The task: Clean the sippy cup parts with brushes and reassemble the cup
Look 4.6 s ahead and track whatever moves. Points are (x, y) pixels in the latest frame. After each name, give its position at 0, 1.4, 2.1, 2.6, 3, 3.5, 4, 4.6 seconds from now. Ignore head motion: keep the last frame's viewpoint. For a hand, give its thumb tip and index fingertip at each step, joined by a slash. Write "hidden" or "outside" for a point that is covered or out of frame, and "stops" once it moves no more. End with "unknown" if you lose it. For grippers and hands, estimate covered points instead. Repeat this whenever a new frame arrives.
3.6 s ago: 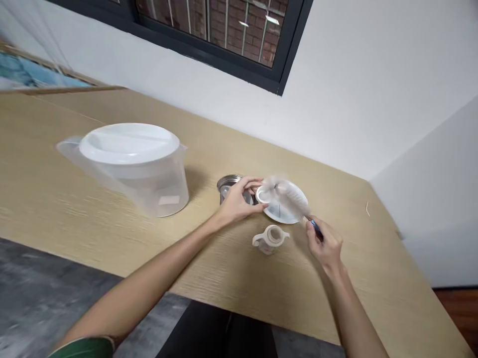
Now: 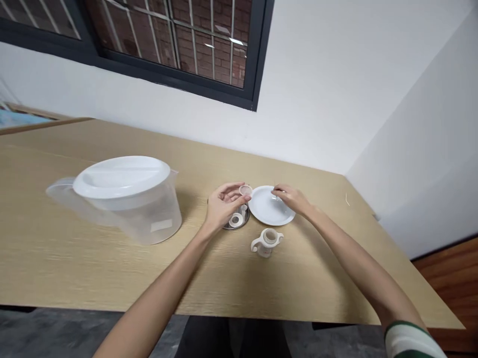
thin wire straw brush: (278, 198) (285, 184) (259, 173) (258, 182) (265, 176) (273, 169) (276, 182) (259, 187)
clear valve with weighted straw: (246, 193) (247, 200) (244, 196) (246, 195) (240, 193) (238, 195) (238, 194) (238, 198)
left hand: (251, 197)/(243, 185) (254, 211)/(248, 193) (249, 204)/(244, 189) (251, 204)/(249, 190) (245, 199)/(243, 186) (244, 199)/(243, 189) (241, 202)/(235, 188) (243, 204)/(239, 190)
right hand: (279, 195)/(273, 196) (261, 195)/(255, 197) (245, 190)/(247, 178) (271, 165)/(271, 171) (243, 190)/(244, 196) (304, 156)/(300, 161) (313, 168)/(310, 174) (281, 177)/(279, 181)

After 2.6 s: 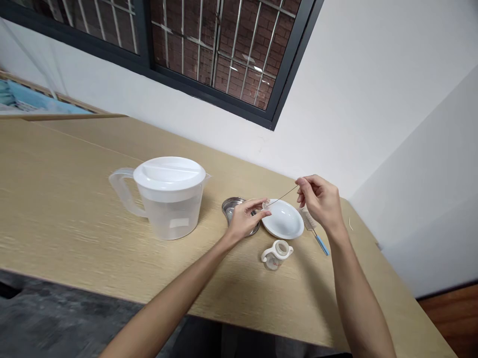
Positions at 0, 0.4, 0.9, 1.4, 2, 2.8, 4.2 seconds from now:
thin wire straw brush: (285, 194) (290, 189) (295, 184) (303, 195) (288, 198) (282, 197) (283, 196)
left hand: (271, 214)/(268, 200) (267, 208)/(263, 196) (264, 208)/(262, 199) (263, 210)/(259, 197) (264, 212)/(263, 199) (266, 210)/(265, 201) (261, 212)/(259, 199)
right hand: (299, 181)/(295, 186) (266, 199)/(265, 205) (326, 177)/(320, 181) (336, 188)/(332, 193) (307, 192)/(306, 195) (299, 193)/(296, 196) (296, 191)/(292, 194)

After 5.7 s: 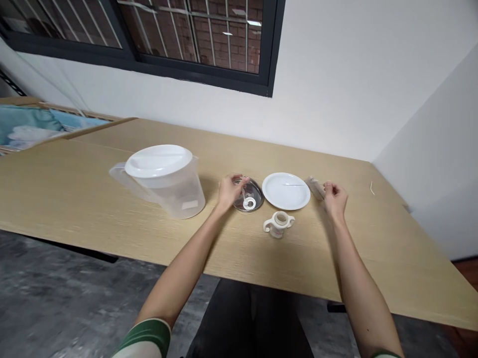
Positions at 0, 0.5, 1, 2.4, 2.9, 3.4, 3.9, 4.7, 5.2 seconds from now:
large bottle brush with blue handle: (317, 190) (317, 190) (317, 190) (355, 176) (328, 245) (315, 269) (313, 286) (356, 327) (325, 306)
thin wire straw brush: (302, 185) (295, 191) (291, 191) (291, 191) (291, 191) (291, 191) (291, 191) hidden hidden
sippy cup with white handles: (279, 224) (279, 224) (279, 224) (283, 220) (275, 218) (265, 221) (270, 227) stops
clear valve with weighted straw: (244, 185) (248, 186) hidden (241, 197) hidden hidden hidden hidden hidden
left hand: (249, 178)/(243, 176) (252, 183)/(250, 181) (252, 179)/(247, 187) (294, 233)/(284, 208) (281, 230)/(280, 220) (269, 227)/(271, 220) (273, 230)/(278, 225) (264, 234)/(267, 224) (267, 236)/(272, 225)
right hand: (328, 183)/(323, 186) (316, 188)/(312, 191) (332, 188)/(327, 189) (358, 195)/(351, 195) (360, 254)/(352, 245) (338, 271)/(345, 282) (327, 280)/(350, 304) (392, 343)/(375, 314) (352, 322)/(351, 309)

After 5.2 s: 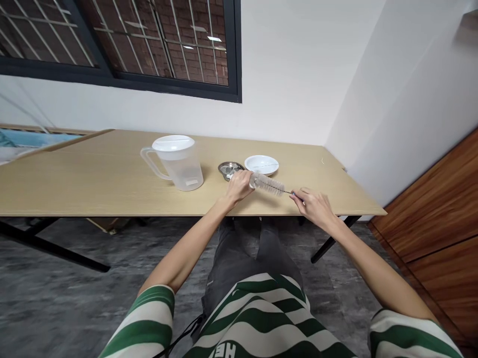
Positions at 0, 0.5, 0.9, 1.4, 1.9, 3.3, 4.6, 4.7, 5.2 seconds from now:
large bottle brush with blue handle: (278, 188) (269, 186) (268, 189) (267, 188) (270, 190) (280, 192) (293, 221) (294, 221) (318, 199)
sippy cup with white handles: (249, 181) (244, 183) (243, 186) (242, 188) (253, 189) (252, 183) (258, 211) (257, 212) (242, 191)
left hand: (249, 183)/(252, 177) (248, 186)/(248, 178) (245, 185)/(246, 173) (247, 189)/(244, 172) (255, 190)/(255, 175) (257, 184)/(258, 175) (250, 221)/(265, 206) (251, 220)/(265, 204) (244, 203)/(246, 184)
right hand: (293, 196)/(296, 199) (290, 190)/(291, 192) (283, 190)/(292, 196) (288, 186)/(289, 192) (280, 191)/(291, 200) (297, 202)/(296, 200) (318, 231)/(310, 223) (318, 230)/(309, 223) (336, 215)/(333, 210)

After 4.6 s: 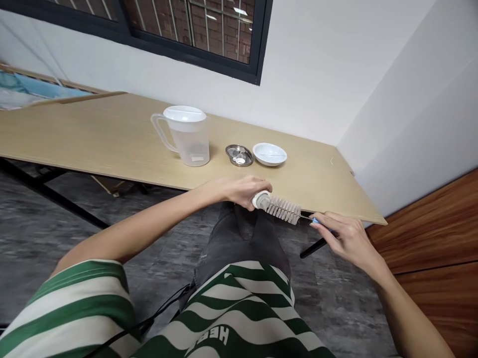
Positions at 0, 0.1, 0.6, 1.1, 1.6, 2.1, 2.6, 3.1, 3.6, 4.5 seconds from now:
large bottle brush with blue handle: (294, 214) (295, 214) (322, 197) (310, 178) (300, 173) (297, 171) stops
sippy cup with white handles: (259, 199) (259, 200) (247, 176) (254, 165) (264, 167) (265, 168) (262, 171) stops
clear silicone nipple: hidden hidden hidden hidden hidden hidden (243, 145) hidden hidden (236, 152)
left hand: (251, 207)/(268, 195) (251, 206)/(268, 192) (247, 188)/(252, 170) (265, 169)/(257, 158) (274, 170)/(266, 162) (274, 173)/(266, 160) (239, 131)/(239, 134) (240, 153)/(242, 149) (241, 156)/(244, 152) (235, 147)/(236, 147)
right hand: (318, 228)/(311, 219) (318, 227)/(310, 219) (339, 216)/(336, 211) (312, 189)/(316, 187) (304, 181)/(304, 182) (294, 177)/(302, 179) (315, 157)/(310, 162) (311, 160)/(308, 165) stops

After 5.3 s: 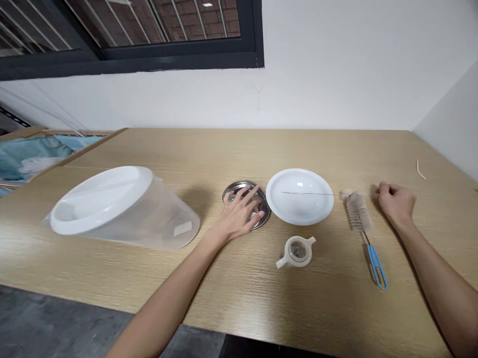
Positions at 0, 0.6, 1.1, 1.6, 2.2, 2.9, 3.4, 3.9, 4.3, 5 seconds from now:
left hand: (261, 213)/(263, 204) (258, 208)/(257, 205) (247, 200)/(242, 199) (248, 201)/(238, 184) (250, 204)/(243, 191) (255, 209)/(253, 199) stops
right hand: (382, 186)/(376, 193) (382, 187)/(376, 193) (381, 186)/(375, 193) (374, 187)/(371, 194) (372, 187)/(371, 194) (370, 187)/(371, 194) stops

